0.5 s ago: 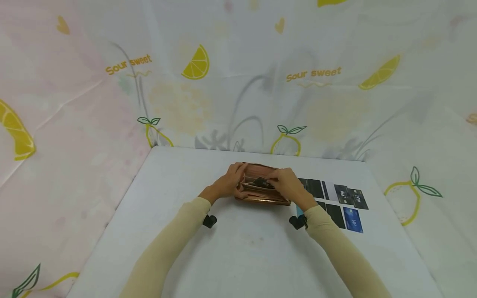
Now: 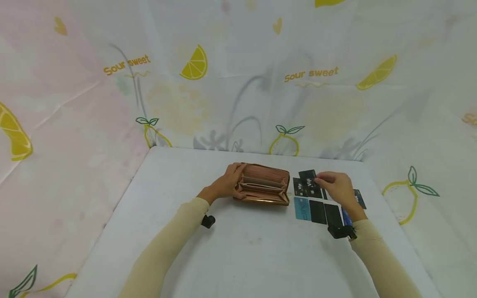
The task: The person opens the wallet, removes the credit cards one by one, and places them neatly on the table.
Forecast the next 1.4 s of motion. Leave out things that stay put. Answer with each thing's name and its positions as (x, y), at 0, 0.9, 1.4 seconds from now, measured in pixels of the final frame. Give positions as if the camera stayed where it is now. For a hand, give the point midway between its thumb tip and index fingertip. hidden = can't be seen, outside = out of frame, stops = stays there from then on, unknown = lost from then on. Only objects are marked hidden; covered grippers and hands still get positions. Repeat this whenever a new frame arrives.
black VIP card: (309, 181) (372, 226) (367, 225)
right hand: (312, 178) (376, 226) (371, 225)

